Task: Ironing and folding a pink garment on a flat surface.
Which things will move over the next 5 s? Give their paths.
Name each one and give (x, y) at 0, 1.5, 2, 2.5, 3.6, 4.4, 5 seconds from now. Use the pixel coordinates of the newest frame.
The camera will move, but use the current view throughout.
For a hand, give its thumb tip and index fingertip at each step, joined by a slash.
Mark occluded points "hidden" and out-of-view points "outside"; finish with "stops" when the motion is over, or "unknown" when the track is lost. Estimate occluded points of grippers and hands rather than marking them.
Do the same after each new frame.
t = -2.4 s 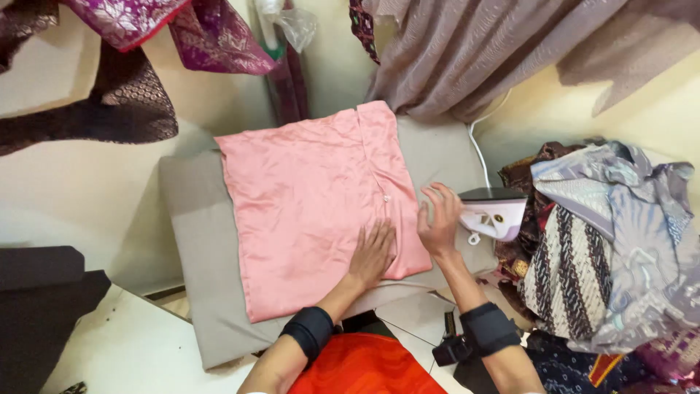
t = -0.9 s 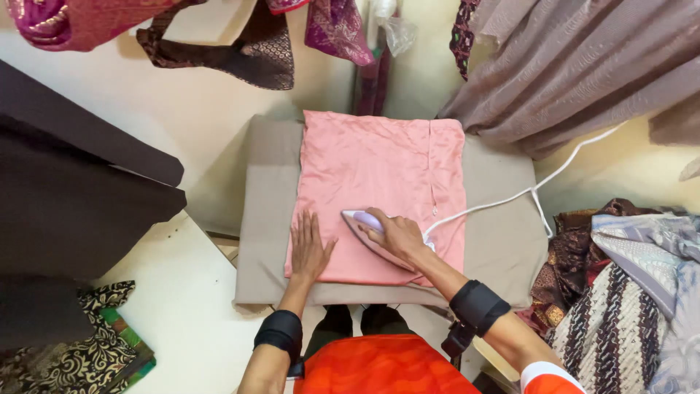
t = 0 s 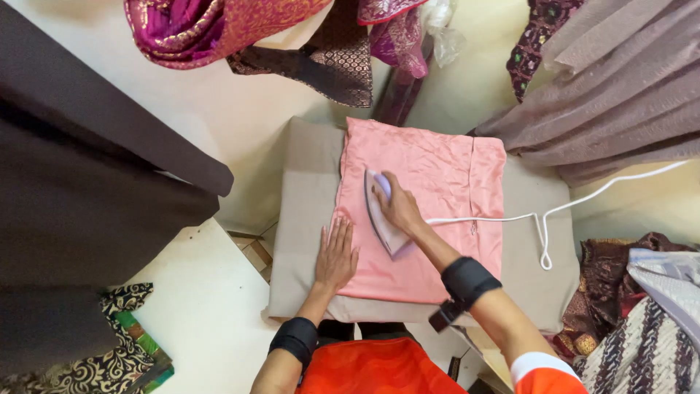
white and purple iron: (385, 211) (356, 190) (356, 234) (350, 243) (398, 238) (427, 268) (450, 238)
left hand: (358, 249)/(347, 222) (338, 254)/(324, 231) (333, 274)/(318, 243) (331, 290)/(320, 247) (360, 262)/(356, 236) (373, 281)/(358, 245) (393, 247)/(381, 219)
right hand: (376, 191)/(384, 171) (354, 175)/(367, 148) (354, 218)/(369, 190) (350, 229)/(368, 202) (400, 227)/(415, 201) (431, 260)/(449, 234) (451, 228)/(471, 200)

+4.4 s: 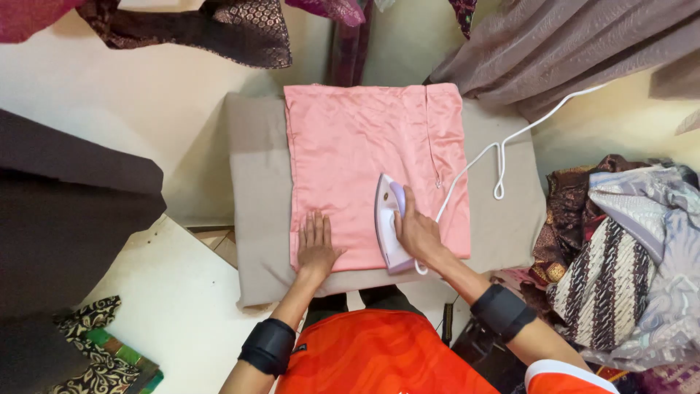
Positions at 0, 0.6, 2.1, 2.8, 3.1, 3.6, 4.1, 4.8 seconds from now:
white and purple iron: (394, 223) (412, 190) (378, 124) (354, 109) (365, 122) (396, 107) (448, 125) (459, 139)
left hand: (347, 247)/(326, 214) (363, 210)/(347, 185) (379, 196)/(353, 152) (347, 191)/(321, 141) (348, 187)/(321, 136) (343, 184)/(320, 132) (425, 179)/(390, 148) (428, 199)/(392, 156)
right hand: (396, 215)/(411, 186) (413, 180)/(429, 149) (376, 110)/(383, 81) (352, 96)/(356, 64) (364, 114)/(366, 80) (394, 89)/(396, 55) (441, 119)/(439, 99) (455, 140)/(451, 118)

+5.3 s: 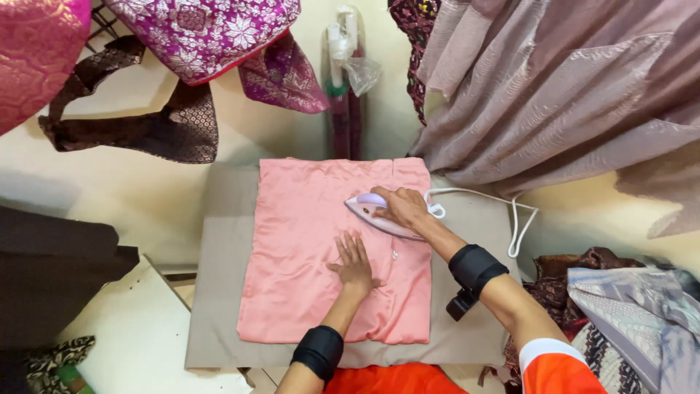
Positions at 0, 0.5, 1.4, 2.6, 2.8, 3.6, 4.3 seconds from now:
white and purple iron: (385, 213) (380, 189) (421, 193) (441, 310) (382, 311) (402, 303) (387, 289)
left hand: (384, 285)/(354, 236) (384, 283)/(353, 236) (382, 288)/(351, 241) (342, 346)/(311, 292) (339, 349)/(312, 292) stops
right hand: (374, 214)/(373, 191) (366, 187)/(370, 165) (410, 185)/(421, 165) (422, 324)/(429, 295) (370, 327)/(370, 301) (385, 320)/(396, 300) (418, 339)/(431, 342)

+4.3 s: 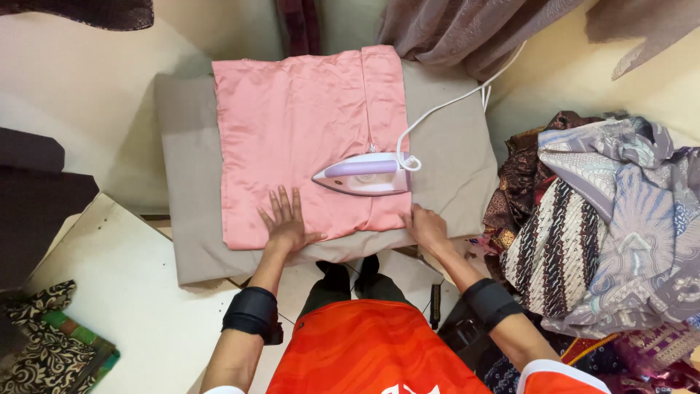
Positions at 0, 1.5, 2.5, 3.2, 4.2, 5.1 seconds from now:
white and purple iron: (364, 175) (363, 201) (385, 210) (310, 215) (283, 224) (323, 222)
left hand: (325, 238)/(291, 188) (325, 243)/(293, 195) (285, 237)/(249, 214) (250, 245)/(233, 221) (201, 235)/(204, 225) (254, 217)/(255, 213)
right hand: (401, 213)/(413, 215) (339, 210)/(346, 190) (370, 223)/(372, 204) (284, 233)/(285, 211) (246, 244)/(249, 223) (292, 232)/(297, 213)

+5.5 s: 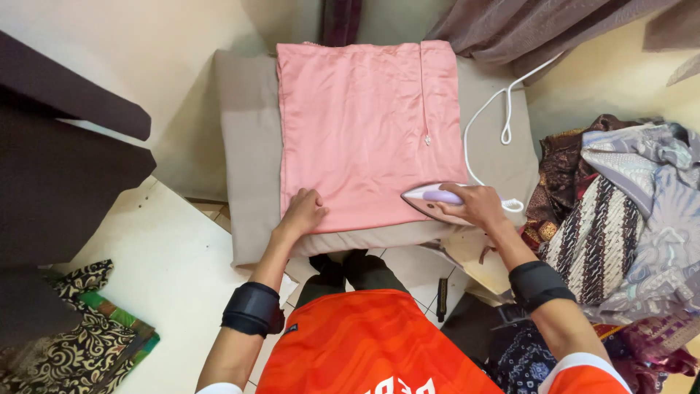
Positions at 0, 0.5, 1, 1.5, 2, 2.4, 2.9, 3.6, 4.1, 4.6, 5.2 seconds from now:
white and purple iron: (445, 202) (441, 197) (464, 163) (457, 100) (456, 128) (452, 63) (405, 70) (412, 69) (403, 72) (375, 74) (370, 67)
left hand: (326, 209)/(319, 201) (327, 212)/(312, 208) (401, 189)/(391, 172) (404, 193)/(398, 170) (405, 197)/(396, 171) (409, 194)/(403, 170) (364, 176)/(356, 151) (360, 181)/(352, 155) (358, 170)/(352, 156) (323, 146)/(308, 132) (326, 147)/(311, 132)
right hand: (437, 203)/(441, 186) (432, 208)/(434, 189) (466, 144)/(474, 125) (457, 71)/(467, 57) (456, 107)/(463, 88) (451, 23)/(461, 12) (404, 38)/(416, 23) (418, 32)/(435, 16) (402, 40)/(415, 24) (370, 43)/(381, 24) (360, 33)/(369, 18)

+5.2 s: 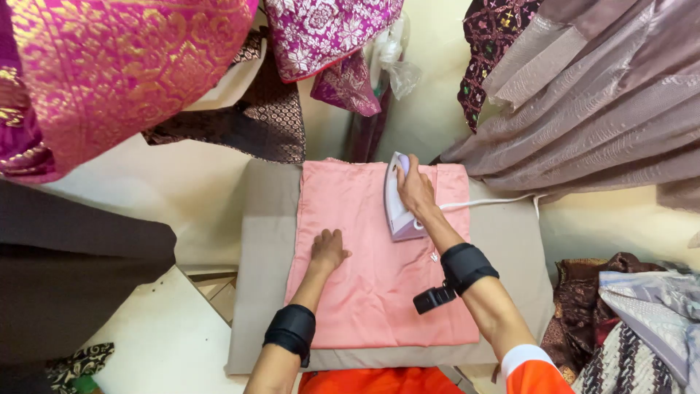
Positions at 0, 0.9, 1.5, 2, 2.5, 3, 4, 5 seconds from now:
white and purple iron: (402, 197) (367, 236) (349, 237) (339, 229) (325, 214) (310, 208) (351, 195) (374, 224)
left hand: (348, 254)/(336, 235) (346, 265)/(339, 246) (328, 252)/(314, 234) (324, 261)/(313, 247) (318, 263)/(306, 252) (308, 270)/(307, 256) (308, 272)/(306, 256) (328, 251)/(320, 222)
right hand: (398, 169)/(408, 156) (361, 217)/(368, 195) (340, 220)/(345, 200) (331, 209)/(336, 187) (316, 194)/(321, 174) (299, 189)/(303, 168) (343, 171)/(355, 155) (370, 204)/(374, 183)

